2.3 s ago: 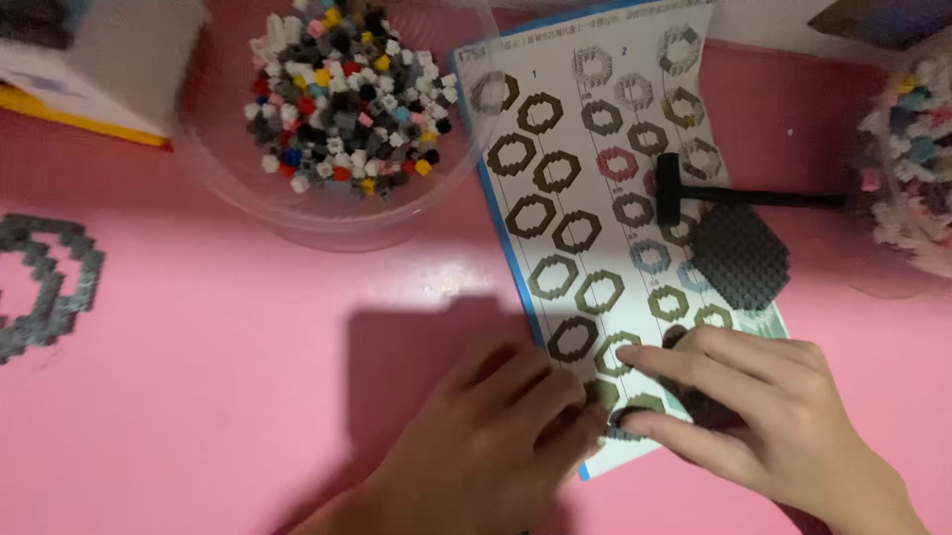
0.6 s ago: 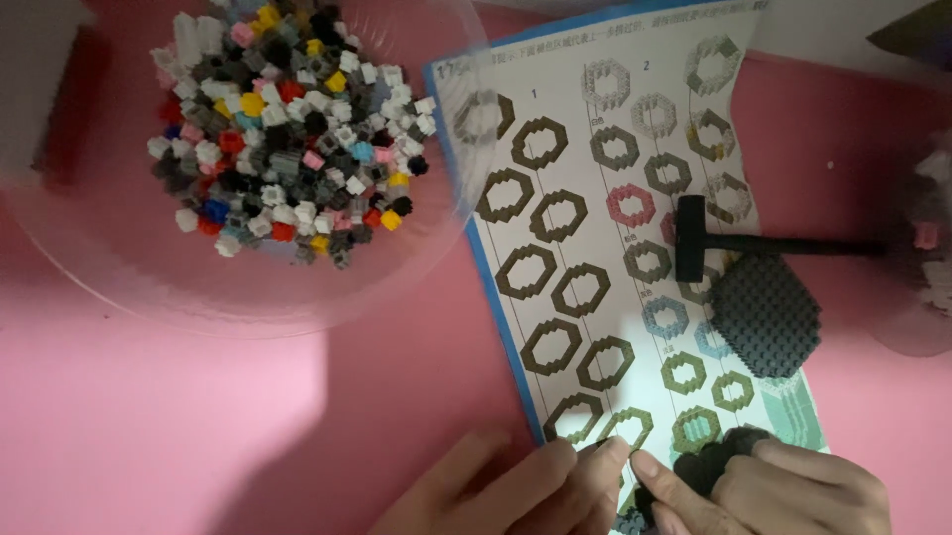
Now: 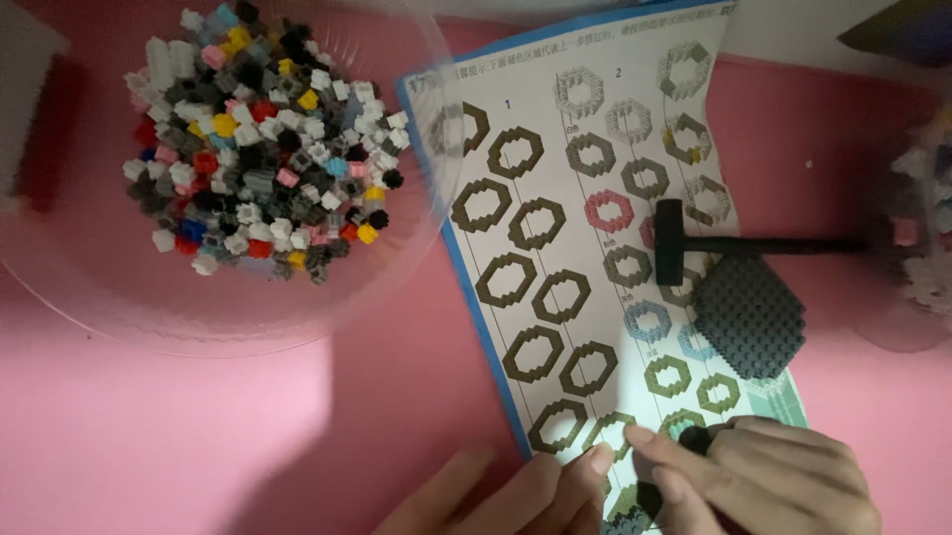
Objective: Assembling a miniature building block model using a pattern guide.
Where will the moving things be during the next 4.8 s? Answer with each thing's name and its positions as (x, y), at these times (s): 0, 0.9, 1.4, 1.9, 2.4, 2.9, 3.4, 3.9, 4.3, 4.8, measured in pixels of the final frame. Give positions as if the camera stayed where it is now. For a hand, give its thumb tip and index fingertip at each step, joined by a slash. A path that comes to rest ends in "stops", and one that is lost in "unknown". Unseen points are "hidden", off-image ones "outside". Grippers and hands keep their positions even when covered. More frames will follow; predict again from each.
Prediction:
dark gray octagonal block plate: (750, 315) (750, 315) (750, 315) (750, 315) (753, 316) (750, 320) (777, 327) (810, 302) (859, 294) (904, 338)
curved gray block segment: (628, 520) (613, 514) (617, 509) (610, 509) outside outside outside (582, 529) (555, 482) (452, 482)
left hand: (601, 467)/(579, 481) (603, 451)/(561, 505) (612, 455)/(598, 454) (592, 477)/(586, 466) outside outside outside outside (537, 510)/(518, 495) (480, 503)/(434, 529)
right hand: (658, 466)/(625, 433) (651, 471)/(629, 444) (678, 519)/(625, 432) (646, 511)/(624, 427) (713, 384)/(765, 350) (715, 374)/(773, 330) (746, 360)/(781, 314) (791, 330)/(812, 305) (805, 343)/(834, 327) (691, 432)/(839, 406)

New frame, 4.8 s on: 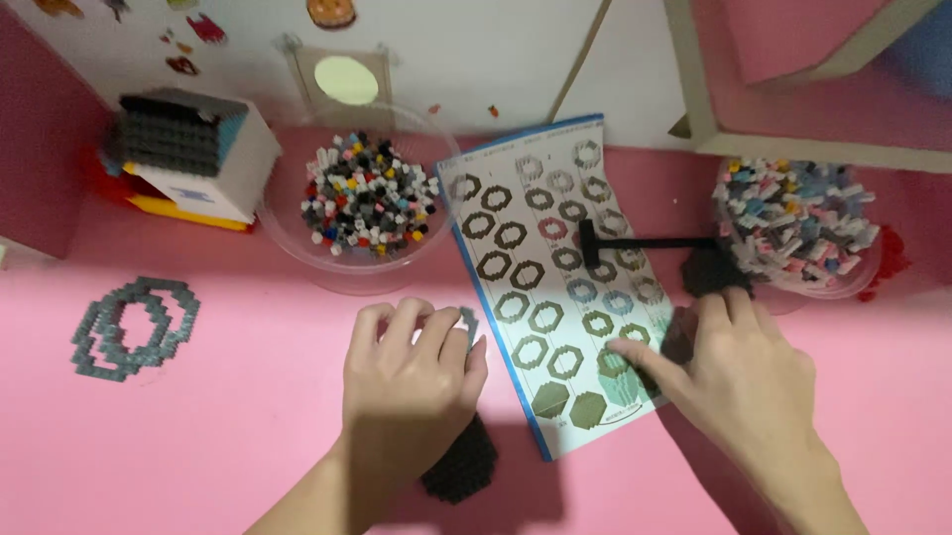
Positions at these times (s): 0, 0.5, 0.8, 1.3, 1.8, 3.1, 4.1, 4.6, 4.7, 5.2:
printed pattern instruction sheet: (553, 282) (553, 282) (553, 282) (556, 290) (597, 254) (518, 251) (538, 262) (543, 268) (543, 268) (596, 307)
small black toy hammer: (635, 244) (610, 187) (606, 176) (621, 174) stops
left hand: (480, 326)/(459, 347) (493, 343)/(454, 343) (534, 391)/(526, 329) (535, 400)/(510, 358) (529, 388)/(517, 340) (520, 372)/(531, 341) (526, 399)/(542, 377) (529, 410)/(544, 376) (529, 406)/(544, 386) (549, 459)/(576, 433)
right hand: (615, 352)/(703, 331) (632, 203)/(649, 227) (601, 195)/(624, 181) (556, 227)/(627, 233) (649, 225)/(659, 179) (640, 352)/(629, 363) (655, 354)/(634, 318) (661, 357)/(641, 322) (662, 356)/(642, 321) (832, 367)/(713, 260)

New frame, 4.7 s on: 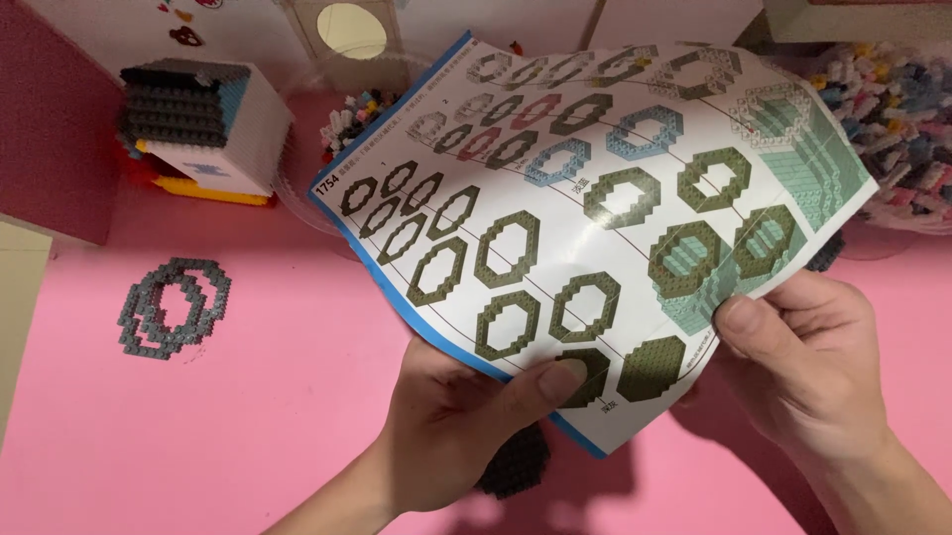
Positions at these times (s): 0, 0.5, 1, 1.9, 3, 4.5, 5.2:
printed pattern instruction sheet: (580, 220) (646, 261) (672, 267) (631, 274) stops
left hand: (565, 373)/(583, 349) (592, 432)/(624, 402) (599, 383)/(563, 417) (590, 345)/(577, 319) (538, 281)/(536, 278) (532, 283)/(531, 277) (386, 175)/(387, 155)
right hand: (729, 310)/(702, 271) outside/(794, 191) (786, 224)/(790, 163) outside (871, 167)/(842, 166) (857, 169)/(828, 165) (809, 180)/(817, 174)

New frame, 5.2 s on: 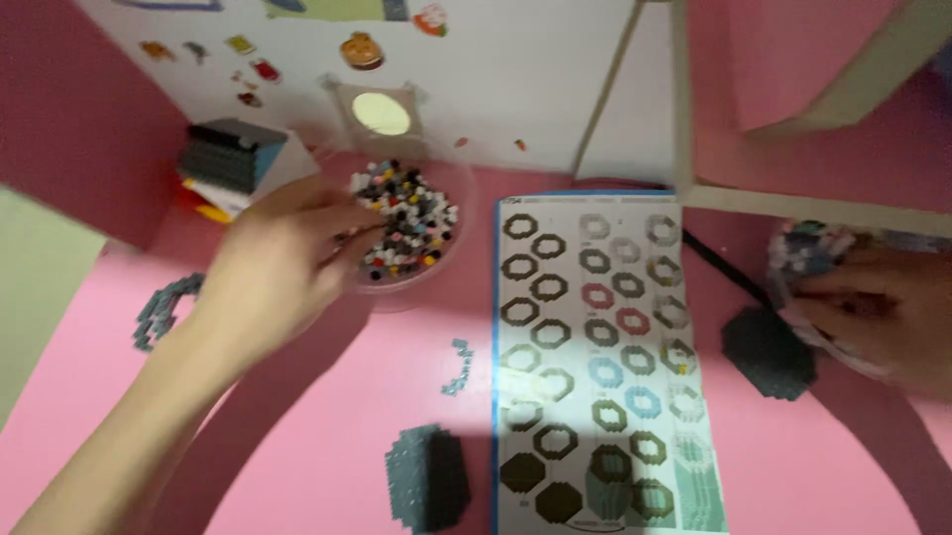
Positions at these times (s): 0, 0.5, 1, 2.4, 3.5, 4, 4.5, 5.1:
straight gray block strip: hidden hidden hidden (604, 415) (563, 431) (552, 432) stops
left hand: (373, 235)/(379, 218) (315, 211)/(319, 223) (366, 233)/(375, 228) (563, 453)/(547, 435) (520, 418)/(510, 451) (512, 410)/(496, 452) stops

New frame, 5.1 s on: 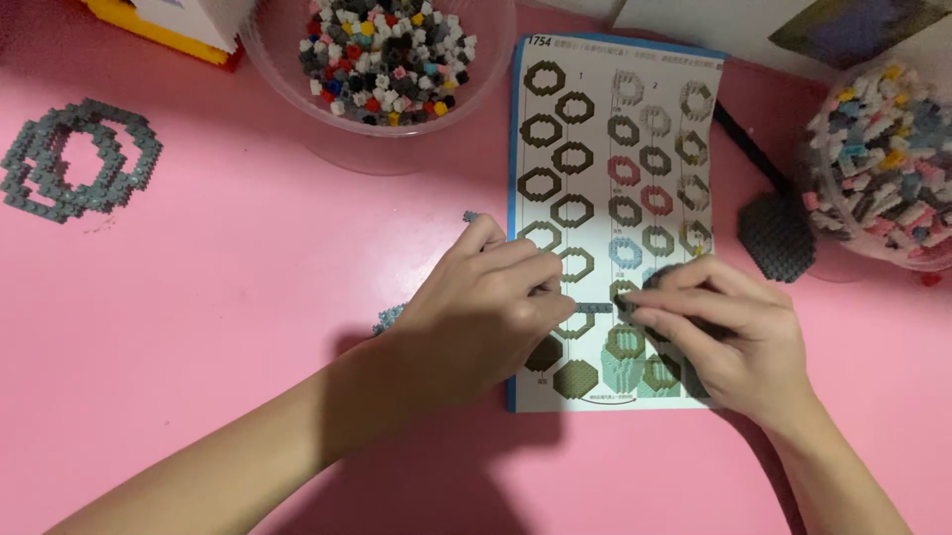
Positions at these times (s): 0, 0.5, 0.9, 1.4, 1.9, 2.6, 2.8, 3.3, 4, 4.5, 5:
curved gray block segment: (470, 217) (470, 217) (470, 217) (470, 217) (470, 217) (493, 269) (501, 270) (536, 264) (554, 278) (569, 317) (569, 330)
straight gray block strip: (593, 308) (597, 307) (597, 307) (595, 306) (596, 315) (637, 284) (660, 286) (657, 307) (663, 355) (650, 331) (637, 332)
left hand: (540, 285)/(529, 325) (546, 282)/(527, 330) (551, 283)/(529, 330) (542, 278)/(524, 330) (534, 232)/(526, 208) (498, 295)/(480, 248) (490, 289)/(509, 249) (544, 306)/(564, 257) (571, 302)/(589, 273) (572, 334)/(594, 324) (587, 349)/(589, 367)
right hand: (640, 311)/(630, 294) (634, 314)/(623, 295) (629, 316)/(618, 298) (622, 320)/(614, 298) (613, 331)/(615, 293) (658, 297)/(658, 282) (663, 303)/(674, 280) (664, 322)/(645, 291) (688, 399)/(709, 386) (655, 343)/(658, 305) (649, 336)/(641, 303)

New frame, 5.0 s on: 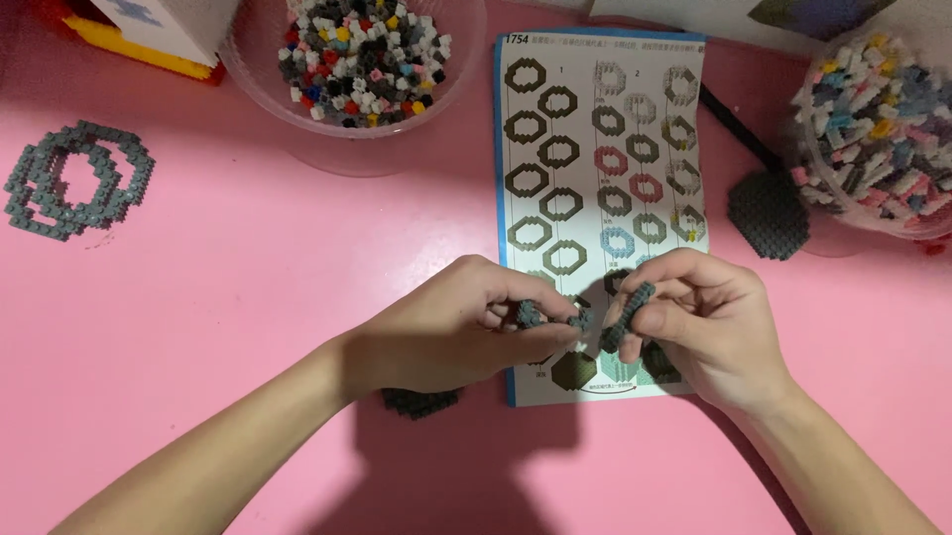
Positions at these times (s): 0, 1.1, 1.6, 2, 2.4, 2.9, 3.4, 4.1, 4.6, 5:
curved gray block segment: (553, 317) (553, 307) (548, 302) (540, 302) (537, 303) (539, 302) (535, 302) (532, 301) (546, 313) (548, 349)
straight gray block strip: (626, 317) (620, 294) (620, 291) (616, 294) (617, 295) (617, 297) (615, 293) (609, 286) (612, 287) (636, 352)
left hand: (573, 334)/(577, 353) (589, 328)/(576, 354) (580, 308)/(551, 360) (579, 309)/(519, 349) (580, 312)/(507, 345) (579, 314)/(509, 346) (572, 310)/(510, 341) (566, 308)/(537, 364) (588, 327)/(558, 353) (602, 374)/(582, 356)
right hand: (638, 320)/(629, 288) (612, 308)/(610, 310) (615, 302)/(611, 309) (611, 305)/(607, 312) (611, 307)/(606, 311) (611, 310)/(607, 315) (608, 305)/(606, 305) (599, 299)/(603, 301) (600, 300)/(601, 296) (614, 355)/(618, 342)

